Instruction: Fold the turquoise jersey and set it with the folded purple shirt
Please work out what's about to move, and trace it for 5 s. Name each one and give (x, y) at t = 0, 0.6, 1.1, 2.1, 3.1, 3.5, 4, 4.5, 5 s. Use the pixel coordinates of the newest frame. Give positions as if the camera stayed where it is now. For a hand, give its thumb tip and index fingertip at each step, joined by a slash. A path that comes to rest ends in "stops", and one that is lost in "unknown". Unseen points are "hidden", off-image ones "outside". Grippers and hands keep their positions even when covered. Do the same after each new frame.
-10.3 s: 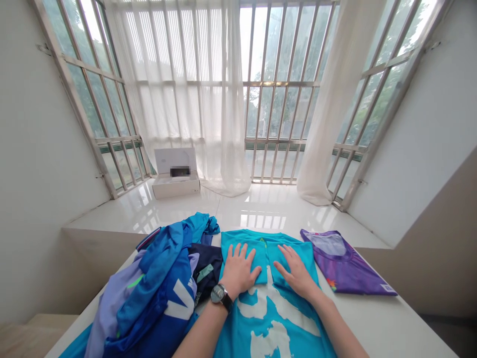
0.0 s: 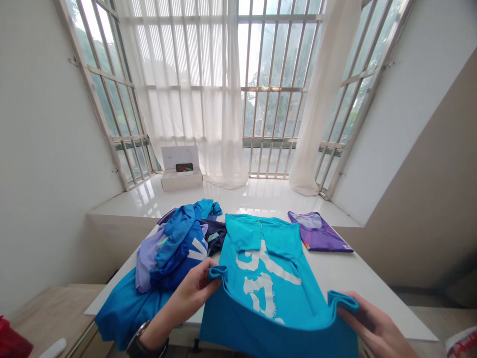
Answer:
turquoise jersey: (270, 283) (268, 274) (269, 268) (264, 258) stops
left hand: (221, 279)/(221, 281) (231, 248)/(232, 247) (228, 250)/(232, 246) (231, 246)/(237, 243) (231, 242)/(226, 238) (231, 245)/(228, 239) stops

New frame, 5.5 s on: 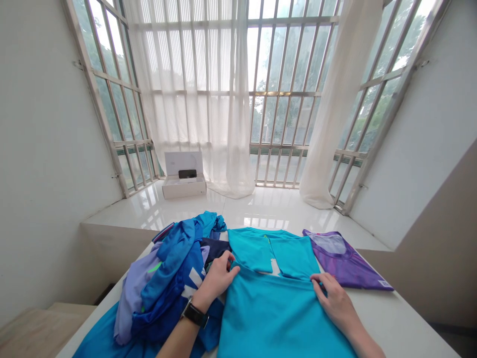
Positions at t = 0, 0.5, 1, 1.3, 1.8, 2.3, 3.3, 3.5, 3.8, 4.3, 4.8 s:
turquoise jersey: (277, 293) (276, 294) (276, 294) (277, 296) (278, 298) (279, 300) stops
left hand: (238, 267)/(235, 263) (242, 272)/(241, 263) (241, 269)/(240, 265) (238, 268)/(238, 265) (243, 277)/(245, 261) (262, 313)/(255, 280) (261, 315)/(255, 284) (260, 316)/(255, 284) (257, 312)/(255, 284) (253, 310)/(253, 288) (259, 315)/(255, 283)
right hand: (312, 280)/(309, 280) (312, 281)/(309, 281) (312, 280)/(309, 281) (312, 281)/(308, 281) (315, 301)/(310, 284) (312, 317)/(314, 287) unknown

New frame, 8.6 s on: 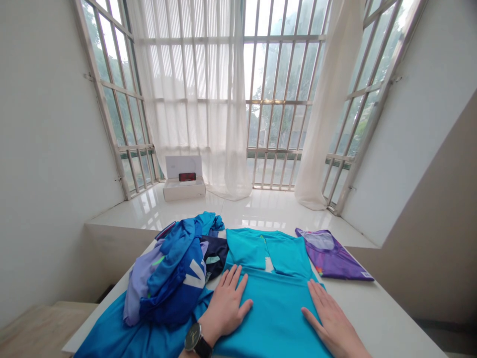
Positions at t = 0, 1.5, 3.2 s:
turquoise jersey: (271, 290) (271, 291) (274, 302)

